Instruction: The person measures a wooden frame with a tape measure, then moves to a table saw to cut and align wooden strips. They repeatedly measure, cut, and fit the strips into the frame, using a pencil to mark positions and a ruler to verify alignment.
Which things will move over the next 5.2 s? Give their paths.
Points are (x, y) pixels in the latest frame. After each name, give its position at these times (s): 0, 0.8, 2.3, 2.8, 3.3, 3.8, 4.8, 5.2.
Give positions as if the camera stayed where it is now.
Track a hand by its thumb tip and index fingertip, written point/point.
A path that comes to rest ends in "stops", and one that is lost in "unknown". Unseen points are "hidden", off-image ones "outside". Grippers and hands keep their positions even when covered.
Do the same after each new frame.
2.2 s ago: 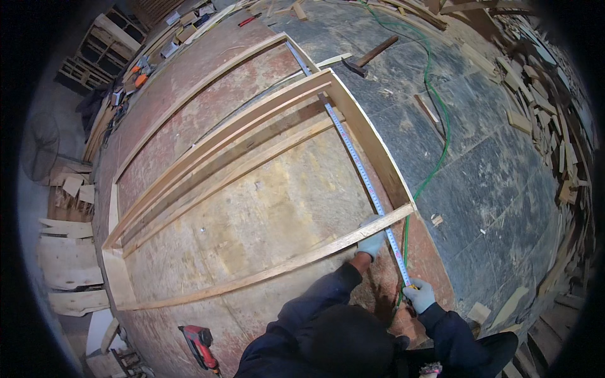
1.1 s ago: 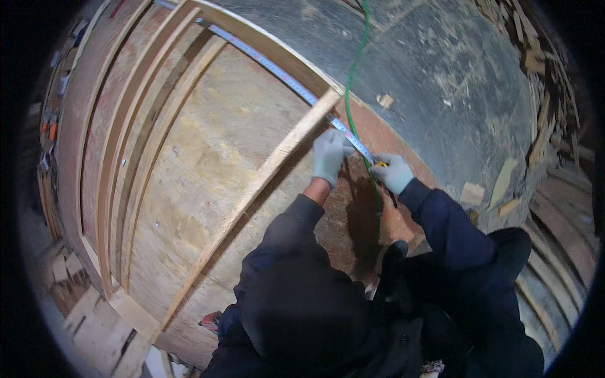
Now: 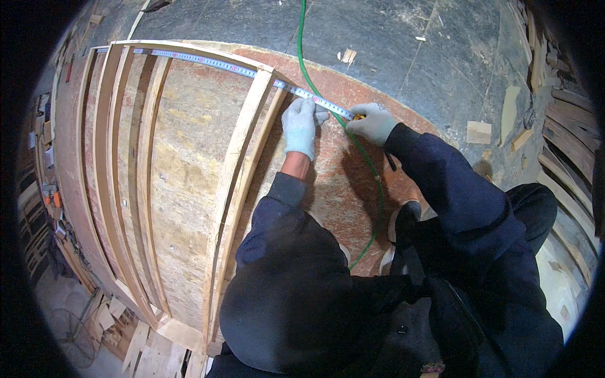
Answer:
yellow tape measure: (358, 117) (364, 119) (360, 106) (355, 109) (349, 107) stops
left hand: (309, 99)/(319, 102) (318, 105)/(327, 109) (311, 125)/(320, 124) (315, 133)/(320, 133) (318, 131)/(315, 136) (314, 131)/(314, 134) (317, 132)/(318, 135) (320, 131)/(318, 135)
right hand: (348, 127)/(350, 122) (353, 127)/(355, 121) (351, 113)/(347, 104) (345, 116)/(345, 108) (337, 115)/(340, 107) (337, 114)/(339, 108) (332, 113)/(336, 107) (338, 115)/(339, 108)

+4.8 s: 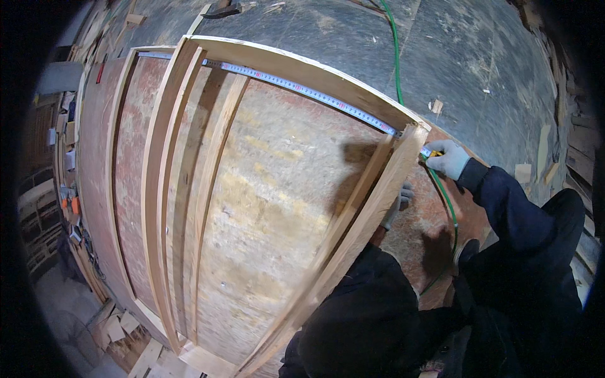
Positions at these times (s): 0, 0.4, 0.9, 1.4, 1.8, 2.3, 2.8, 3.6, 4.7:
yellow tape measure: (434, 155) (435, 154) (434, 154) (435, 152) (431, 148) (428, 148) (425, 149) (477, 160) (541, 151)
left hand: (400, 177)/(401, 179) (400, 175)/(400, 179) (400, 176)/(402, 178) (398, 176)/(402, 176) (396, 176)/(401, 174) (392, 183)/(396, 177) (396, 179)/(401, 177) (397, 174)/(402, 178) (427, 221)/(429, 213)
right hand: (425, 161)/(424, 155) (428, 163)/(425, 155) (426, 161)/(422, 155) (425, 159)/(426, 153) (422, 157)/(421, 152) (421, 157)/(418, 151) (418, 157)/(415, 148) (474, 170)/(469, 165) (541, 164)/(539, 153)

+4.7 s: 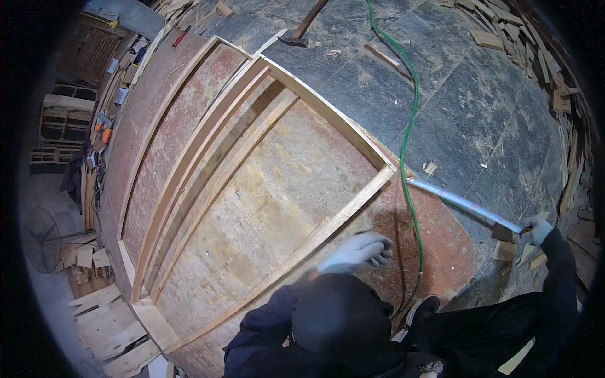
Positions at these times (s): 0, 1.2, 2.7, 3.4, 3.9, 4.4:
yellow tape measure: (526, 231) (447, 244) (446, 231) (436, 229) outside hidden
left hand: (382, 247)/(389, 245) (316, 97)/(326, 110) (312, 90)/(321, 107) (287, 89)/(295, 104) outside (544, 105)/(529, 120)
right hand: (522, 243)/(523, 233) (440, 247)/(435, 244) (436, 237)/(432, 230) (424, 238)/(420, 233) outside unknown

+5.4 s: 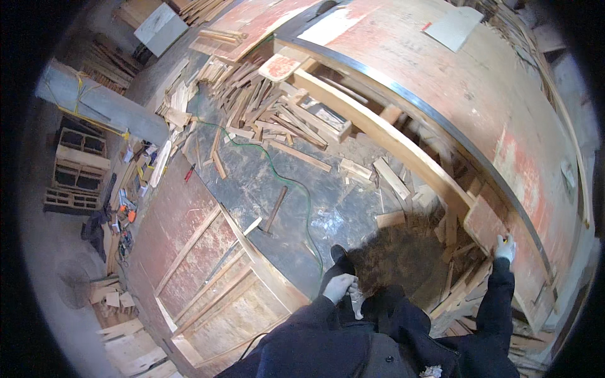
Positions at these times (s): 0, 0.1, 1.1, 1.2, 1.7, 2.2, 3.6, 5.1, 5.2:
yellow tape measure: (506, 239) (486, 229) (335, 117) (320, 108) hidden hidden hidden hidden hidden
long steel ruler on wooden fence: (442, 123) (442, 123) (442, 123) (442, 123) (376, 106) (399, 77) hidden (357, 36) (357, 36)
left hand: (351, 277)/(356, 279) (339, 263)/(344, 265) (310, 211)/(316, 214) (308, 193)/(311, 196) (354, 53)/(352, 53) (379, 41)/(377, 43) (247, 92)/(250, 97) (229, 50)/(228, 55) (228, 51)/(228, 55)
right hand: (498, 238)/(506, 234) (476, 231)/(484, 222) (322, 126)/(317, 114) (329, 114)/(326, 101) (441, 133)/(441, 135) (462, 110)/(462, 117) (280, 35)/(283, 34) (236, 42)/(246, 47) (236, 42)/(246, 46)

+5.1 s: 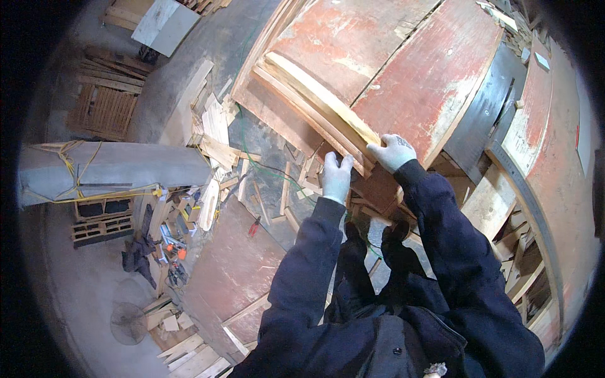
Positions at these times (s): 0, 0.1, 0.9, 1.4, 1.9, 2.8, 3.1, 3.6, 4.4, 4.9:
pair of wooden strips: (310, 117) (310, 117) (310, 117) (310, 117) (310, 117) (310, 117) (306, 115) (306, 119) (302, 128) (300, 126)
left hand: (349, 155)/(344, 158) (349, 156)/(345, 158) (353, 160)/(344, 158) (354, 159)/(344, 158) (353, 161)/(346, 160) (344, 155)/(340, 159) (335, 151)/(340, 152) (333, 153)/(340, 148) (318, 156)/(326, 153) (318, 158)/(326, 154)
right hand: (369, 146)/(382, 148) (369, 148)/(382, 148) (371, 148)/(381, 148) (375, 142)/(378, 139) (372, 149)/(376, 136) (370, 150)/(371, 143) (370, 149)/(368, 145) (365, 156)/(364, 151) (379, 158)/(386, 140) (382, 159)/(380, 151)

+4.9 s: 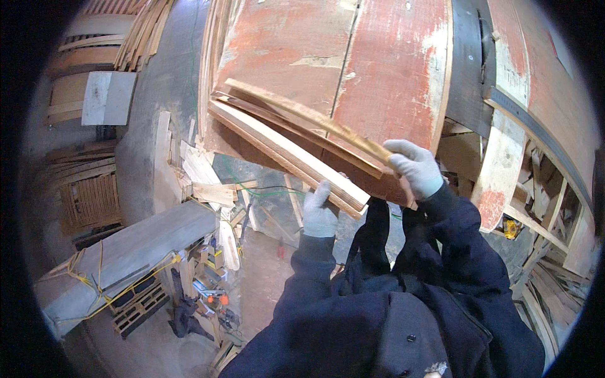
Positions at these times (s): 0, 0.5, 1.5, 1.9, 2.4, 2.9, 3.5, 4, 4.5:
pale rough-edged wooden strip: (312, 115) (313, 102) (323, 114) (340, 113) (342, 106) (446, 115) (476, 135) stops
pair of wooden strips: (289, 153) (264, 167) (284, 148) (317, 121) (337, 116) (453, 128) (479, 145) stops
left hand: (324, 182)/(329, 170) (308, 194)/(315, 182) (324, 183)/(330, 169) (352, 145)/(359, 141) (378, 132)/(382, 129) (482, 193)/(482, 162) (458, 151)/(482, 131) stops
right hand: (391, 156)/(385, 147) (391, 138)/(390, 129) (394, 160)/(388, 141) (406, 134)/(391, 133) (402, 163)/(409, 126) (501, 184)/(511, 155) (504, 185)/(519, 166) (500, 185)/(511, 173) (497, 187)/(511, 173)

